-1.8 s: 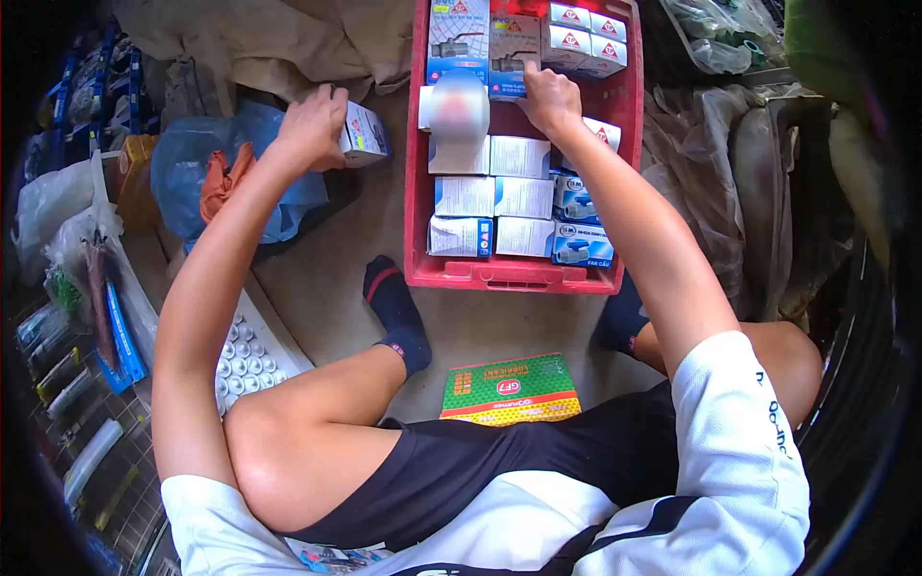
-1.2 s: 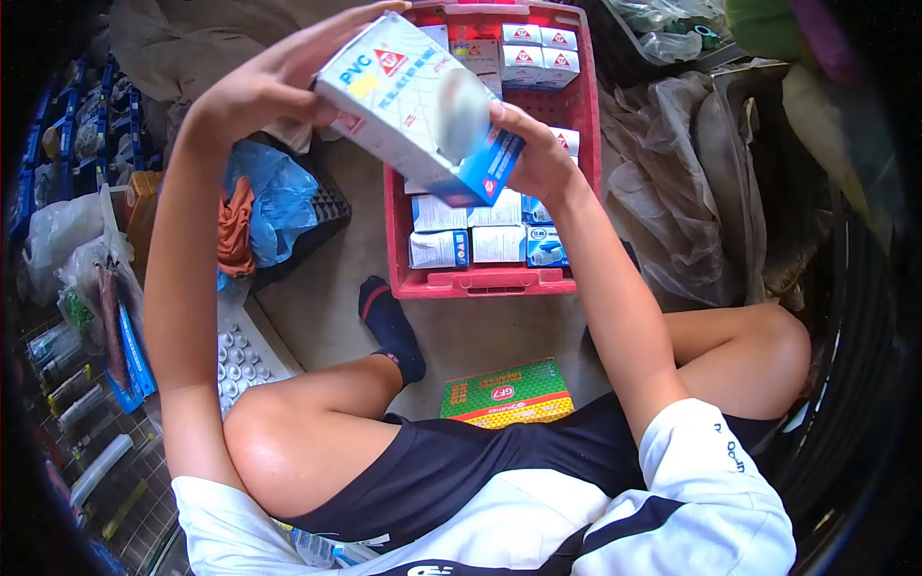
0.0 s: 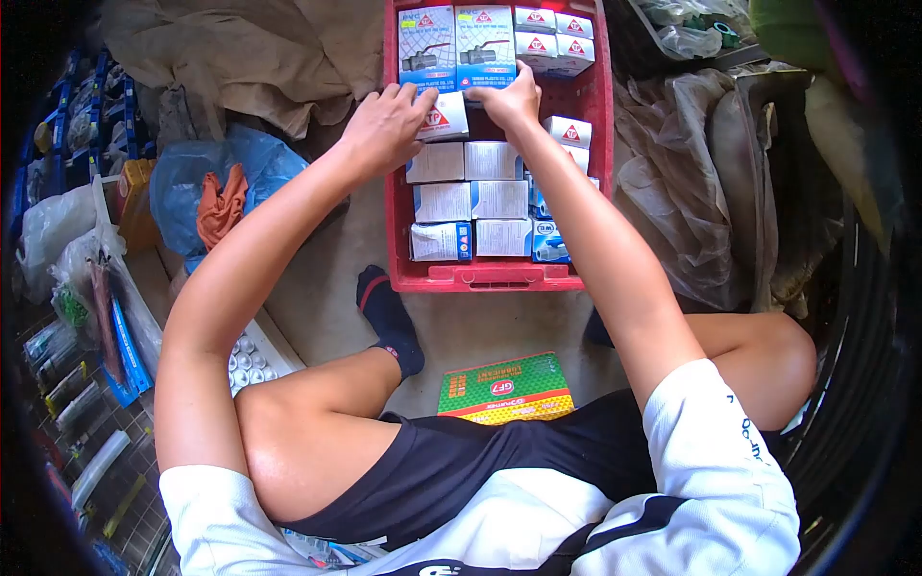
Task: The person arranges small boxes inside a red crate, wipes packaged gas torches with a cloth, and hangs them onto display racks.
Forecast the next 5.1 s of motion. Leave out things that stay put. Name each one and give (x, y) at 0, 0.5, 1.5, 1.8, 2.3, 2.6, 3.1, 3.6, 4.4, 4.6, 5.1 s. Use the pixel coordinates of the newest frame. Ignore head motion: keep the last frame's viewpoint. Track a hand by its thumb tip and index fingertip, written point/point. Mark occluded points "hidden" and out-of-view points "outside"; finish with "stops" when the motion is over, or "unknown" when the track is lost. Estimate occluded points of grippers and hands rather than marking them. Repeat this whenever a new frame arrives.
medium white box with red triangle logo: (436, 115) (432, 120) (441, 116) (432, 117) (433, 119) (433, 119) (434, 119) (434, 118) (416, 115) stops
small white box with red triangle logo: (571, 132) (571, 132) (559, 130) (558, 125) (553, 131) (544, 125) (520, 128) (500, 123) (550, 107) (546, 90) (543, 91)
small white box with red triangle logo: (575, 158) (575, 158) (559, 160) (552, 157) (544, 159) (534, 150) (531, 106) (553, 111) (579, 74) stops
left hand: (412, 140)/(430, 93) (403, 133)/(423, 101) (420, 136)/(437, 98) (408, 135)/(427, 93) (417, 126)/(465, 104) (418, 129)/(462, 105) (415, 131)/(462, 104) (448, 136)/(466, 96) (542, 109)/(537, 91) (540, 80)/(537, 71) (542, 85)/(539, 80)
right hand: (468, 91)/(518, 64) (503, 108)/(521, 93) (546, 145)/(554, 110) (544, 150)/(555, 107) (543, 166)/(544, 116) (538, 143)/(542, 102) (515, 113)/(542, 79) (547, 115)/(547, 92) (592, 80)/(579, 60) (599, 81)/(586, 62) (588, 96)/(588, 63)

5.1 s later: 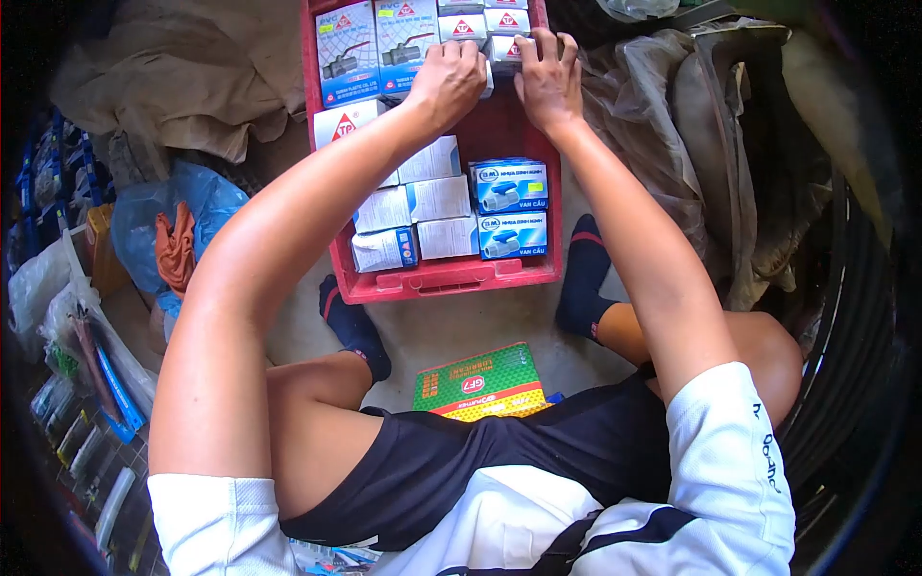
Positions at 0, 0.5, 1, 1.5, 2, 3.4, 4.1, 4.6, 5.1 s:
small white box with red triangle logo: (474, 76) (472, 61) stops
red plastic crate: (438, 148) (438, 148) (438, 148) (438, 148) (438, 148) (438, 148) (431, 130) (436, 121) (436, 117)
left hand: (470, 71)/(467, 66) (471, 74)/(470, 48) (462, 55)/(464, 41) (453, 69)/(469, 38) (381, 240)/(378, 217) (360, 240)/(358, 216) (344, 245)/(315, 231) (367, 234)/(322, 233) (354, 225)/(323, 224)
right hand: (526, 74)/(522, 38) (525, 75)/(530, 41) (520, 72)/(525, 37) (518, 67)/(535, 39) (549, 83)/(586, 72) (493, 237)/(565, 190) (514, 209)/(570, 179) (553, 191)/(559, 198) (549, 193)/(557, 207)

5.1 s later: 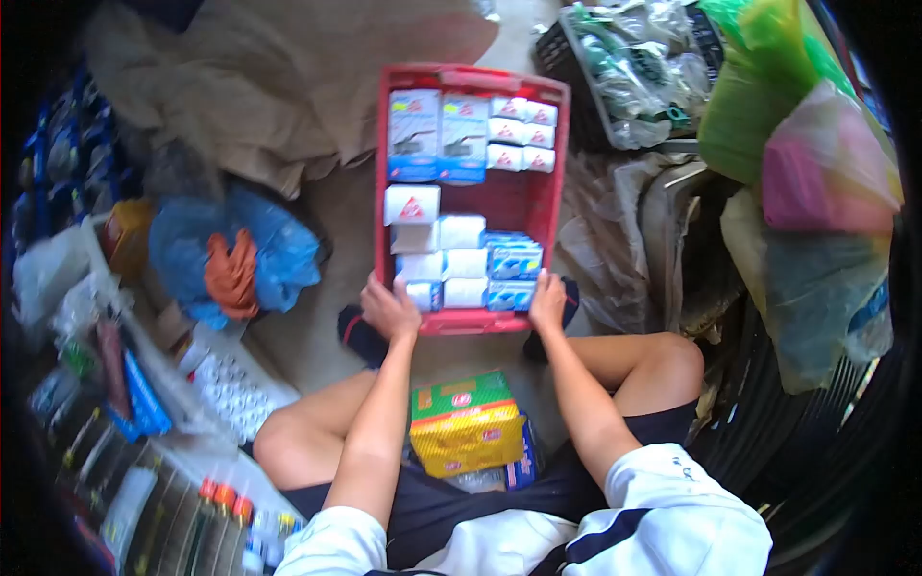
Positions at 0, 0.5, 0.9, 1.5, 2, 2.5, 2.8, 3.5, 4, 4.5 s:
red plastic crate: (468, 199) (448, 217) stops
orange cloth: (232, 274) (232, 274) (232, 274) (263, 324) hidden hidden hidden hidden hidden hidden
left hand: (402, 277)/(372, 270) (342, 357)/(332, 347) (270, 346)/(238, 324) (264, 346)/(259, 363) unknown
right hand: (542, 270)/(544, 277) (616, 336)/(608, 325) (642, 575)/(635, 567) outside unknown

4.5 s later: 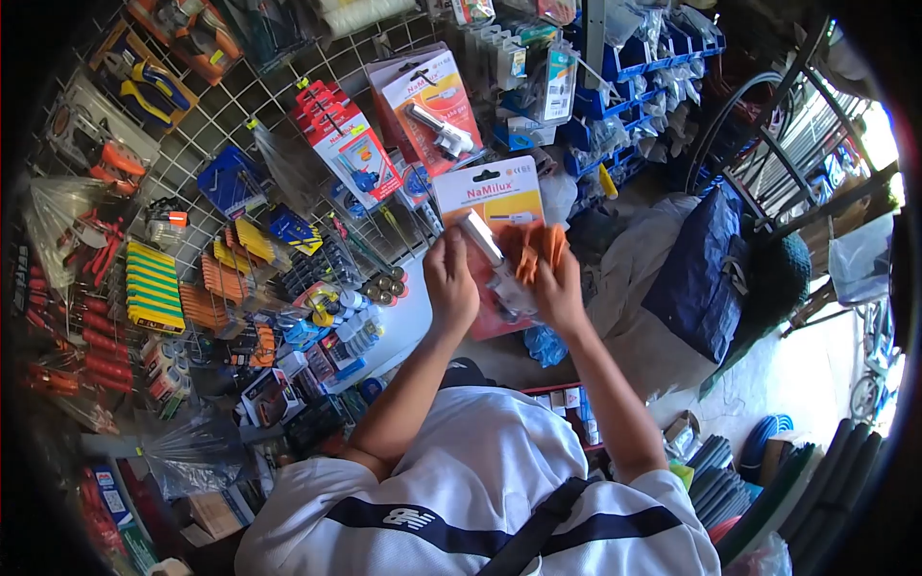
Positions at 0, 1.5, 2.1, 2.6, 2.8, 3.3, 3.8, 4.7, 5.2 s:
orange cloth: (532, 249) (525, 273) (539, 302) (545, 283) (504, 312) (523, 348) (498, 378) (487, 371) (512, 388)
packaged NaMilux gas torch: (493, 248) (502, 313) (507, 300) (485, 324) (475, 302) (468, 300) (464, 314) (446, 329) (432, 298)
left hand: (456, 231)/(470, 229) (500, 269)/(521, 261) (505, 281)/(516, 270) (490, 281)/(502, 269) (478, 292)/(493, 280) (435, 276)/(443, 274) (443, 297)/(439, 294) (453, 333)/(438, 337) (441, 303)/(423, 307)
right hand: (537, 259)/(536, 237) (511, 298)/(526, 238) (505, 337)/(522, 275) (532, 323)/(540, 276) (486, 401)/(475, 334) (491, 361)/(499, 333) (493, 354)/(494, 338) (481, 369)/(490, 376) (511, 383)/(513, 384)

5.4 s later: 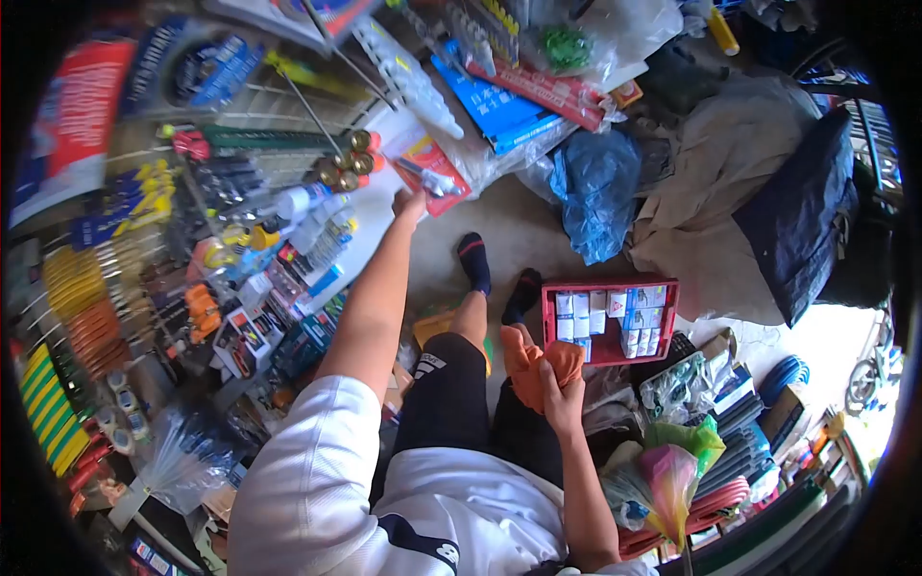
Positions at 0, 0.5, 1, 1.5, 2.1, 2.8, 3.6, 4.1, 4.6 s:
orange cloth: (537, 366) (607, 409) (616, 434) (673, 453) hidden hidden outside outside outside
packaged NaMilux gas torch: (426, 170) (417, 200) stops
left hand: (431, 189)/(416, 197) (364, 363)/(320, 270) unknown
right hand: (546, 366)/(549, 361) (646, 393)/(626, 366) (657, 421)/(627, 401) (726, 441)/(710, 414) unknown

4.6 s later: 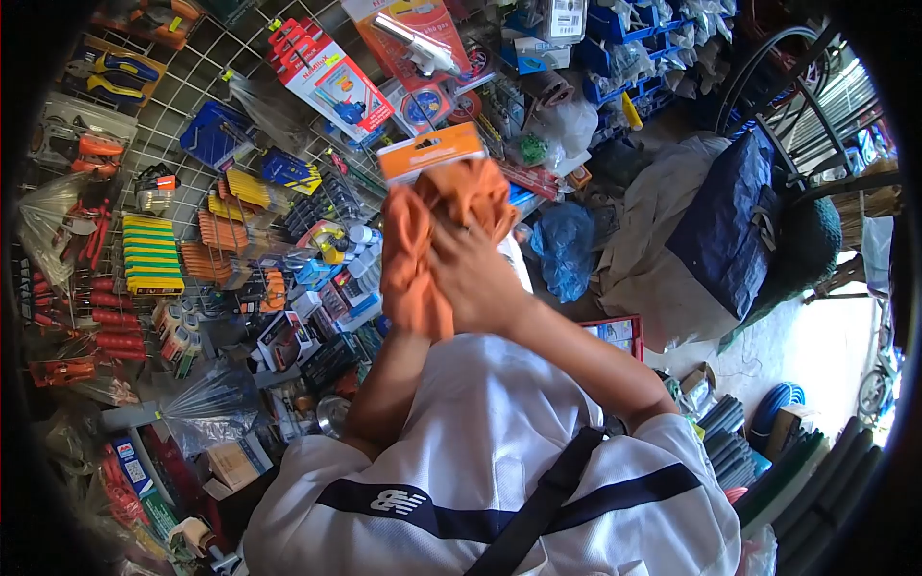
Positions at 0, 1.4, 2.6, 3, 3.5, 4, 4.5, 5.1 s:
orange cloth: (436, 238) (531, 247) (490, 314) (498, 351) (498, 303) (505, 270) (567, 285) (581, 240)
packaged NaMilux gas torch: (449, 209) (480, 229) (447, 259) (449, 231) stops
packaged NaMilux gas torch: (409, 37) (409, 37) (409, 37) (409, 37) (409, 37) (409, 37) (409, 22) (459, 88)
left hand: (387, 224)/(466, 196) (452, 223)/(457, 215) (435, 266)/(442, 265) (444, 240)/(448, 240) (432, 246)/(431, 237) (427, 110)/(378, 86) (444, 35)/(364, 39) (478, 113)/(395, 86)
right hand: (442, 293)/(434, 253) (521, 250)/(495, 234) (484, 334)/(488, 324) (487, 368)/(493, 359) (491, 326)/(501, 315) (495, 281)/(495, 264) (561, 295)/(562, 281) (572, 254)/(572, 235)

